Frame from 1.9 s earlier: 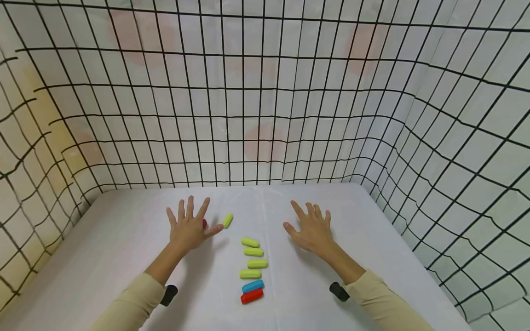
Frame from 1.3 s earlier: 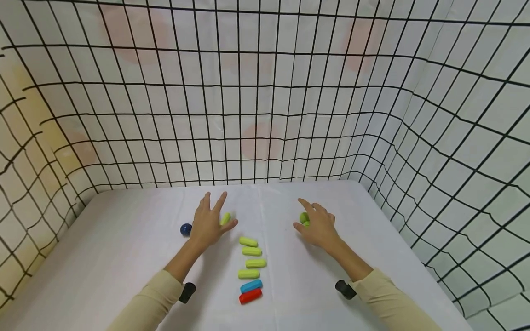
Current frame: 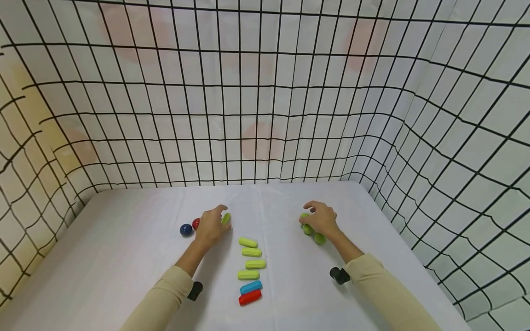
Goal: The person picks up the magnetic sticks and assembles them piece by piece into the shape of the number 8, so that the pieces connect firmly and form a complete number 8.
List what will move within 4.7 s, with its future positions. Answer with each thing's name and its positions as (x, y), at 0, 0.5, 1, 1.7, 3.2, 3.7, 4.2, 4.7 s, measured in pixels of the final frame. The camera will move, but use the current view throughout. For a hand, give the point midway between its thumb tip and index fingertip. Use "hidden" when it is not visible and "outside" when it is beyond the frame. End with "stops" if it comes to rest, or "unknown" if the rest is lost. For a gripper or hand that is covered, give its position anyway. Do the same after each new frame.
lime green magnetic stick: (226, 219) (226, 219) (226, 220) (233, 221) (243, 222) stops
green magnetic ball: (304, 218) (305, 217) (304, 216) (276, 214) (257, 218) stops
left hand: (232, 215) (230, 217) (230, 219) (235, 222) (244, 223) stops
right hand: (306, 213) (307, 215) (306, 215) (277, 212) (258, 216) stops

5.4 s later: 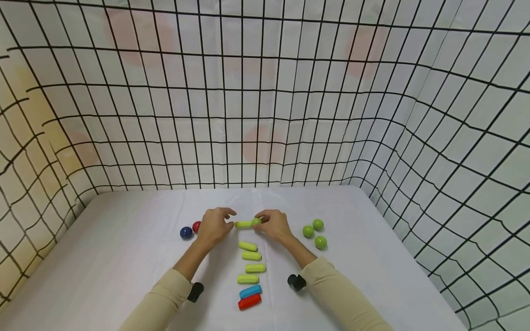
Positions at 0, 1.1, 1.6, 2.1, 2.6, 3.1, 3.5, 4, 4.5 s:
red magnetic ball: (197, 227) (197, 227) (197, 227) (198, 226) (203, 223) (218, 224) (226, 224) stops
left hand: (239, 218) (209, 218) (206, 222) (205, 224) (209, 222) (225, 222) (233, 223) stops

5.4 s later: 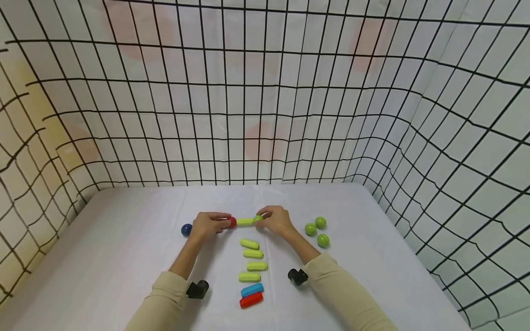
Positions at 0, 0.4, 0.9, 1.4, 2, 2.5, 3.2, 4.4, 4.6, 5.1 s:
lime green magnetic stick: (249, 244) (249, 244) (249, 244) (249, 244) (249, 244) (249, 244) (249, 244) (249, 245) (246, 244) (234, 239)
left hand: (234, 219) (236, 218) (236, 218) (236, 218) (236, 217) (237, 225) (249, 240) (250, 244) (247, 243) (235, 239)
right hand: (260, 219) (253, 216) (244, 219) stops

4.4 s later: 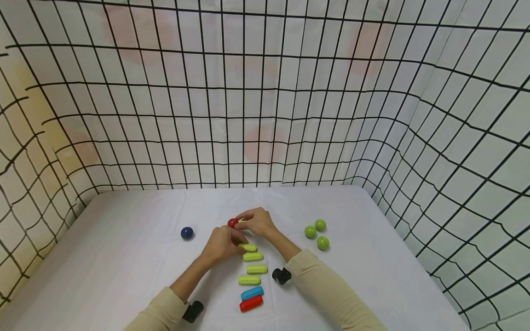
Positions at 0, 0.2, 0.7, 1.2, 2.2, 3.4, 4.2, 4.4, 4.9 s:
lime green magnetic stick: (248, 247) (245, 247) (233, 241) (229, 236) (229, 241) (232, 238) stops
left hand: (249, 247) (246, 246) (234, 242) (233, 237) (234, 236) (235, 233) (235, 234) (231, 231) (210, 225)

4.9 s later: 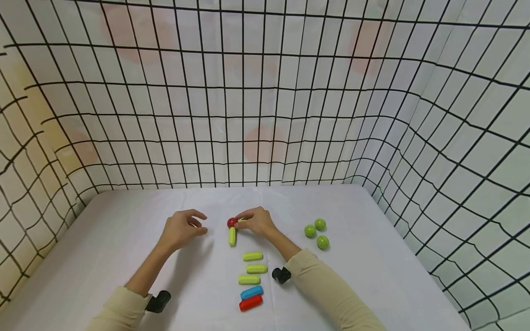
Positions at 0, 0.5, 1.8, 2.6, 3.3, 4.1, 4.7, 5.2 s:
dark blue magnetic ball: (186, 233) (186, 233) (203, 238) (227, 249) (231, 248) stops
left hand: (210, 224) (196, 229) (210, 238) (234, 249) (238, 248) stops

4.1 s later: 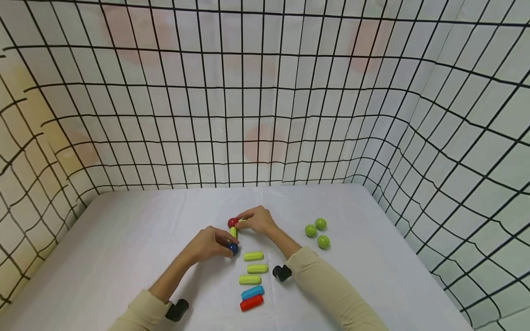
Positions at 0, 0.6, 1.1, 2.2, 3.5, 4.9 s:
right hand: (239, 221) (243, 216) (251, 220) (256, 254) (256, 250) (253, 249)

